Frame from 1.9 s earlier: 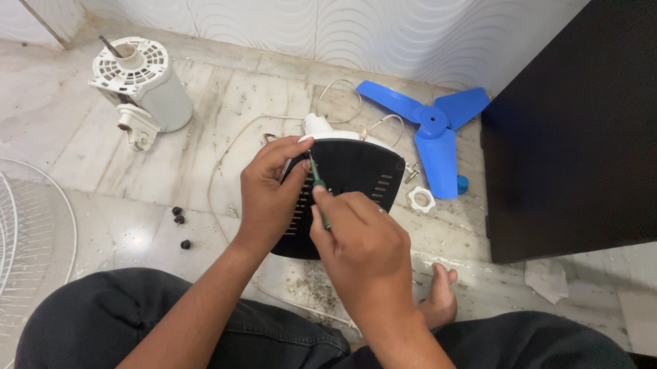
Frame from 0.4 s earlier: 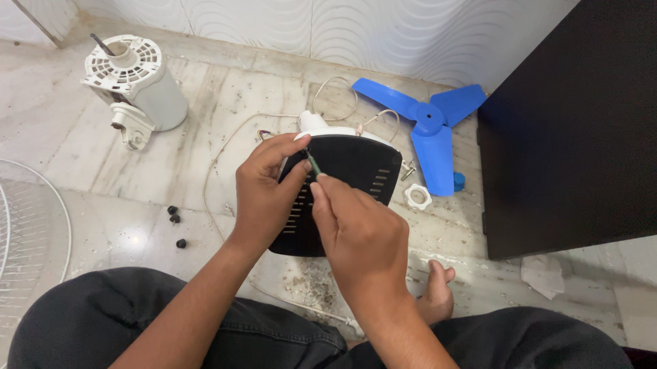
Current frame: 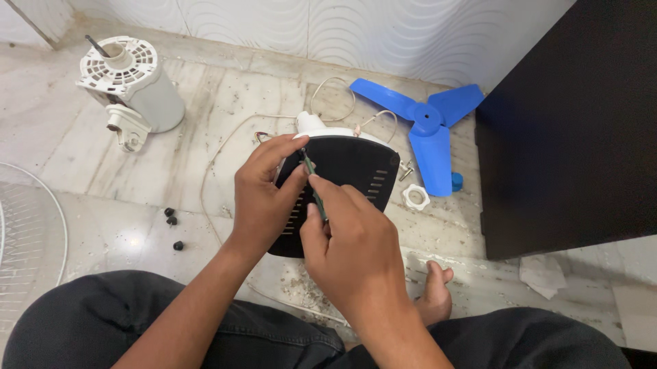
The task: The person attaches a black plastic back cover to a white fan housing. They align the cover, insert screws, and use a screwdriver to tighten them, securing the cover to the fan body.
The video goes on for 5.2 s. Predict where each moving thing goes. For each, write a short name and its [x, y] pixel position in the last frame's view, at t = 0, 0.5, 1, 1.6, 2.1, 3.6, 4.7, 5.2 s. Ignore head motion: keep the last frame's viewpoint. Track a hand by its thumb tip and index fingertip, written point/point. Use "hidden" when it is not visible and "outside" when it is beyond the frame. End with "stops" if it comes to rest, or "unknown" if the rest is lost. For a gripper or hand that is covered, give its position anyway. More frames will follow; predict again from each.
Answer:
left hand: [306, 166]/[303, 134] [314, 177]/[314, 160] [312, 176]/[316, 164] [310, 174]/[315, 158] [312, 172]/[317, 157] [305, 168]/[317, 153] [308, 171]/[315, 157] [310, 172]/[316, 159]
right hand: [312, 209]/[313, 181] [318, 207]/[324, 185] [311, 205]/[328, 195] [311, 216]/[328, 194] [298, 222]/[323, 191] [308, 219]/[320, 200] [303, 222]/[324, 207] [300, 227]/[321, 212]

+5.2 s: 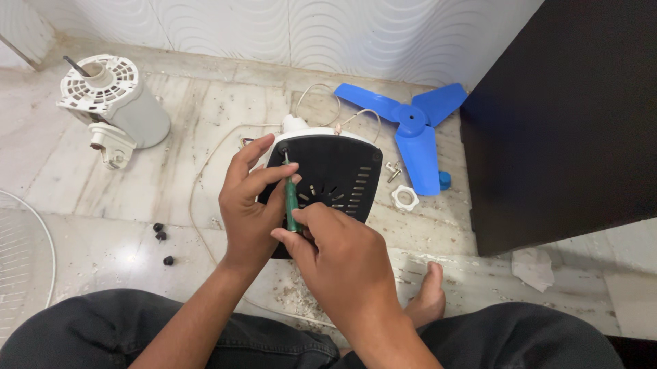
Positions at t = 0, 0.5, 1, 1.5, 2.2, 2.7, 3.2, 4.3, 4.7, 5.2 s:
left hand: [290, 181]/[294, 168] [285, 177]/[295, 162] [285, 178]/[295, 162] [287, 180]/[299, 164] [290, 180]/[300, 167] [286, 180]/[303, 161] [283, 178]/[303, 162] [282, 177]/[302, 160] [283, 183]/[303, 160] [282, 181]/[293, 151]
right hand: [278, 236]/[300, 220] [272, 233]/[304, 221] [276, 233]/[294, 212] [279, 233]/[297, 214] [274, 227]/[294, 220] [282, 240]/[285, 219] [277, 230]/[296, 213] [272, 233]/[298, 215] [281, 234]/[292, 204] [284, 235]/[282, 214]

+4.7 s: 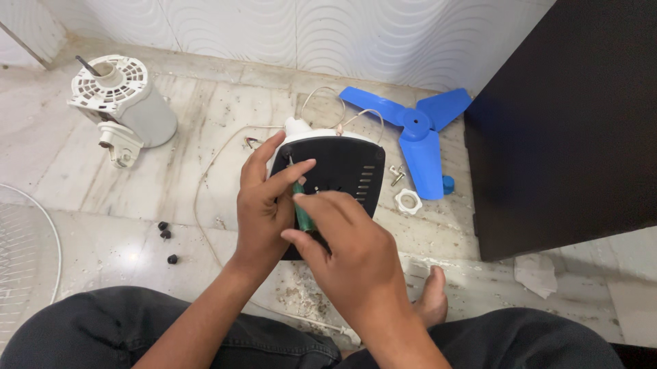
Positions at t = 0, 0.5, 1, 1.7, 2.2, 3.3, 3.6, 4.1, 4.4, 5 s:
green screwdriver: [300, 197] [295, 194] [295, 192] [293, 193] [298, 195] [309, 191] [301, 193] [308, 191] [304, 194] [314, 190]
left hand: [291, 184]/[312, 162] [290, 182]/[302, 152] [278, 164]/[285, 144] [279, 166]/[286, 148] [281, 167]/[284, 150] stops
right hand: [291, 234]/[302, 204] [293, 235]/[292, 214] [297, 231]/[298, 215] [297, 234]/[297, 216] [293, 228]/[312, 213] [313, 217]/[322, 202] [307, 228]/[311, 206] [315, 214]/[328, 207] [304, 225]/[312, 210] [322, 205]/[332, 200]

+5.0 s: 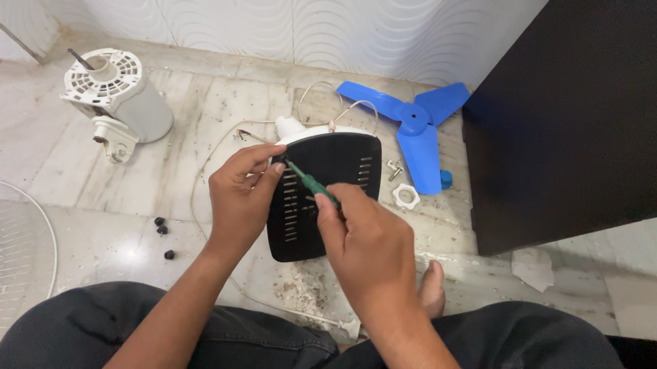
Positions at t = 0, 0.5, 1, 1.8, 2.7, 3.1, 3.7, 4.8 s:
right hand: [319, 200]/[329, 195] [307, 220]/[318, 205] [303, 213]/[318, 200] [314, 203]/[326, 194] [322, 199]/[334, 195] [312, 207]/[321, 198] [310, 207]/[322, 205] [307, 217]/[314, 198]

